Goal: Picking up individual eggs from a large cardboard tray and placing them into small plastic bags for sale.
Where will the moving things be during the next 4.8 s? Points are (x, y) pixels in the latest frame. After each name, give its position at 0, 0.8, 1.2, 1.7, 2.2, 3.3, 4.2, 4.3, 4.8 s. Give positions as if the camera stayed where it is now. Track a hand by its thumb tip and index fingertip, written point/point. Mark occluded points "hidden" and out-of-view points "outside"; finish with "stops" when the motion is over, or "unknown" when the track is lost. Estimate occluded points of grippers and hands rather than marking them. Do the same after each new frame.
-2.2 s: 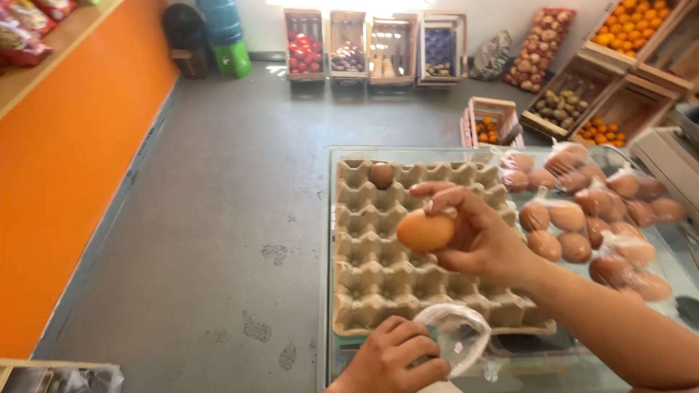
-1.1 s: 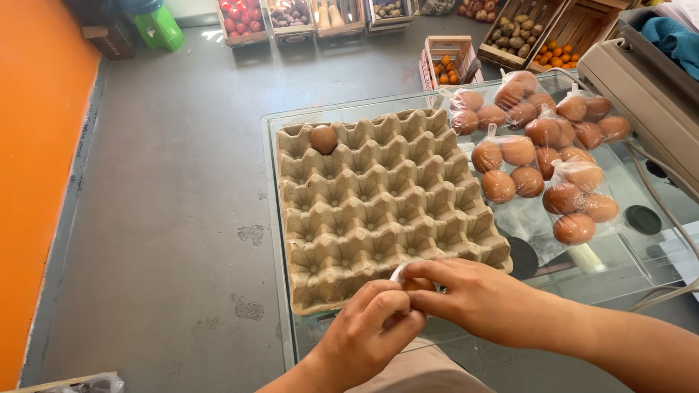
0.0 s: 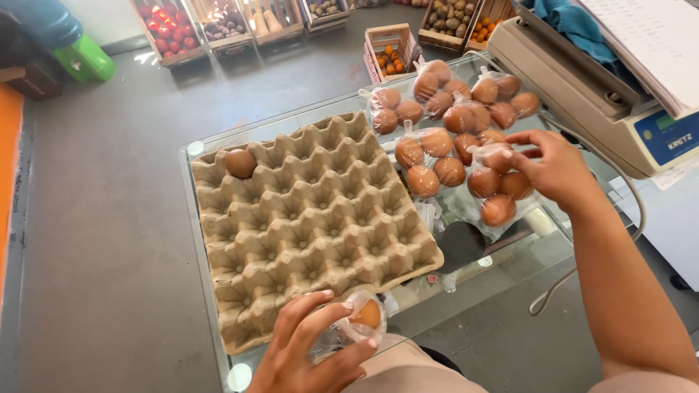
small clear plastic bag: (497, 181) (424, 214) (323, 222) (358, 228) (346, 233) (344, 236) (330, 243) (331, 242) (337, 242)
pale brown egg: (497, 157) (445, 196) (342, 206) (355, 216) (366, 226) (365, 228) (378, 214) (379, 213) (387, 205)
left hand: (365, 363)/(372, 341) (355, 251)/(360, 226) (325, 220)/(329, 217) (349, 236)/(354, 234) (333, 228)/(331, 230) (370, 248)/(329, 213) (370, 247)/(329, 204) (375, 251)/(327, 207) (372, 250)/(321, 206)
right hand: (505, 153)/(507, 144) (427, 224)/(430, 167) (343, 231)/(356, 181) (383, 223)/(385, 222) (384, 195)/(391, 197) (390, 175)/(368, 208) (401, 217)/(390, 236) (403, 200)/(386, 216) (385, 240)/(364, 189)

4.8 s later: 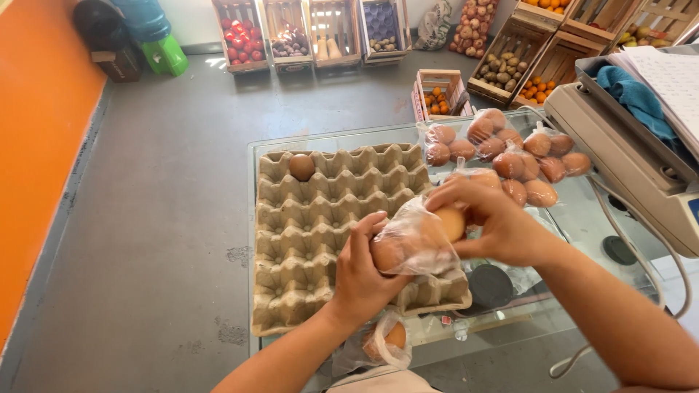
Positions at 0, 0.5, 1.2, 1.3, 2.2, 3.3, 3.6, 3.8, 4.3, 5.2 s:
small clear plastic bag: (413, 240) (415, 236) (428, 264) (428, 265) (419, 242) (419, 248) (415, 253) stops
pale brown egg: (446, 224) (508, 224) (355, 137) (332, 146) (332, 163) stops
dark brown egg: hidden hidden hidden hidden hidden (493, 230) (486, 258) (485, 259) (513, 272) (483, 274)
left hand: (419, 265)/(382, 214) (414, 266)/(378, 218) (418, 278)/(398, 242) (417, 279)/(397, 244) (408, 274)/(376, 219) (398, 258)/(371, 212) (400, 258)/(377, 213) (398, 258)/(380, 214) (396, 261)/(380, 217) (400, 260)/(384, 219)
right hand: (435, 257)/(425, 207) (554, 226)/(504, 197) (344, 158)/(341, 129) (324, 165)/(323, 136) (452, 202)/(439, 200) (529, 235)/(487, 204) (521, 251)/(463, 219) (518, 273)/(468, 230) (546, 281)/(481, 238) (515, 304)/(510, 261)

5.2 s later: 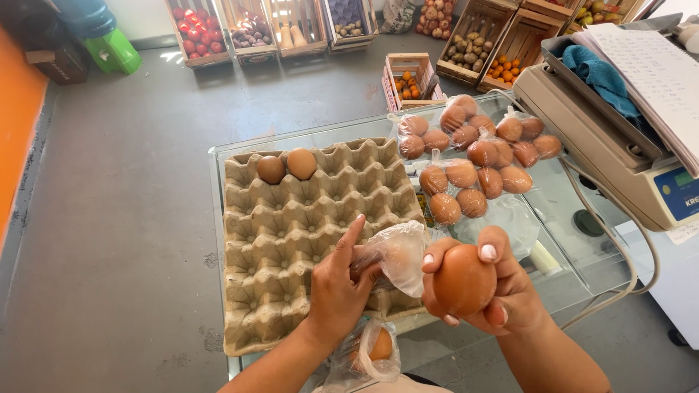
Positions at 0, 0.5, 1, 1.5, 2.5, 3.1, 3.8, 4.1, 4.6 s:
dark brown egg: (464, 279) (371, 140) (329, 159) stops
light brown egg: (400, 259) (397, 263) (394, 260) (394, 262) (393, 267) (428, 252) (439, 269) (457, 320) (379, 341)
left hand: (379, 262)/(359, 222) (382, 263)/(362, 227) (371, 258)/(355, 224) (360, 254)/(353, 221) (388, 285)/(362, 218) (386, 265)/(377, 227) (389, 272)/(370, 223) (372, 373)/(359, 297) (349, 340)/(361, 357)
right hand: (500, 311)/(491, 265) (359, 166)/(361, 124) (340, 169)/(323, 135) (427, 254)/(383, 277) (419, 265)/(414, 256) (419, 274)/(448, 233) (429, 302)/(465, 272) (461, 364)/(479, 302) (383, 375)/(392, 318)

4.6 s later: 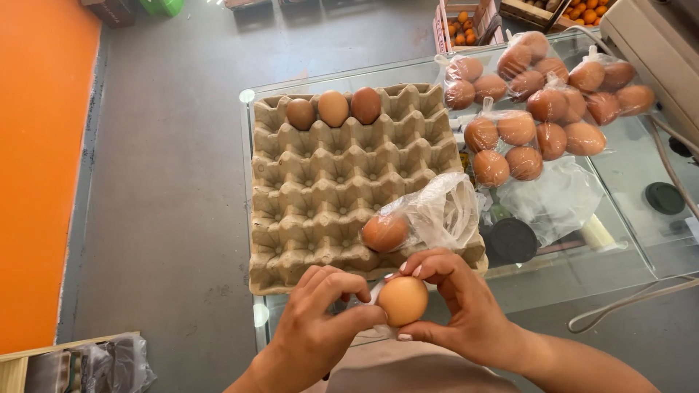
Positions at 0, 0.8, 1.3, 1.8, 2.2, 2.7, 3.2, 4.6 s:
small clear plastic bag with rolled rim: (376, 303) (336, 328) (333, 323) (357, 304) (348, 300) (362, 306) stops
small clear plastic bag: (428, 216) (428, 216) (428, 216) (428, 216) (411, 220) (402, 226) (392, 225) (417, 215)
light brown egg: (402, 300) (339, 314) (324, 338) (339, 317) (332, 311) (338, 311) stops
brown egg: (384, 233) (384, 233) (384, 233) (384, 233) (381, 232) (384, 235) (385, 233) (432, 211)
left hand: (369, 296)/(380, 315) (320, 332)/(331, 325) (301, 321)/(311, 320) (311, 292)/(324, 291) (286, 324)/(296, 318) (366, 259)/(370, 222) (372, 245)/(367, 220) (357, 231)/(360, 219)
right hand: (402, 334)/(417, 279) (346, 343)/(340, 328) (346, 327)/(336, 308) (474, 231)/(478, 226) (426, 226)/(428, 234) (413, 235)/(422, 231) (396, 243)/(406, 230) (450, 223)/(440, 188)

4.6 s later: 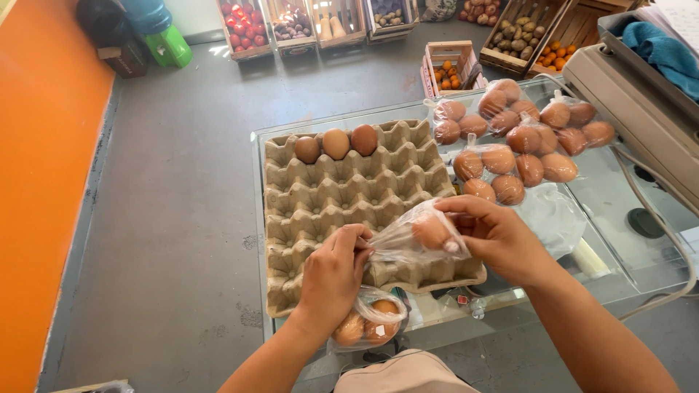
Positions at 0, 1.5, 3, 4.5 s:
small clear plastic bag: (417, 235) (478, 353) (468, 339) (468, 352)
brown egg: (430, 230) (446, 294) (443, 276) (431, 276)
left hand: (363, 251)/(365, 239) (452, 337)/(437, 264) (430, 290)/(434, 263) (395, 269)/(418, 282)
right hand: (447, 241)/(436, 210) (487, 317)/(465, 263) (482, 274)/(459, 269) (449, 302)/(439, 243)

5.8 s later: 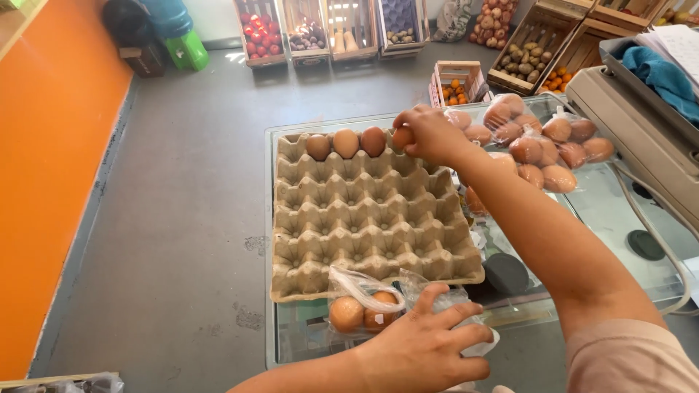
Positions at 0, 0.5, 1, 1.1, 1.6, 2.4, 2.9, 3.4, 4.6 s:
small clear plastic bag with rolled rim: (365, 301) (365, 301) (365, 301) (365, 301) (365, 301) (365, 301) (365, 301) (365, 301) (429, 301)
small clear plastic bag: (442, 306) (431, 262) (419, 236) (431, 231) (377, 265) (459, 228) (583, 256) (612, 243) (593, 248)
left hand: (469, 346)/(468, 368) (398, 265)/(393, 262) (412, 280)/(382, 218) (416, 302)/(350, 202) (319, 244)/(325, 238) (387, 246)/(385, 259) (511, 303)/(490, 269) (582, 284)/(565, 241) (346, 280)/(361, 284)
right hand: (411, 149)/(396, 129) (422, 152)/(416, 122) (425, 253)/(424, 241) (451, 236)/(451, 234) (428, 292)/(403, 265) (503, 271)/(510, 189) (618, 262)/(599, 218) (662, 236)/(677, 206) (402, 305)/(402, 296)

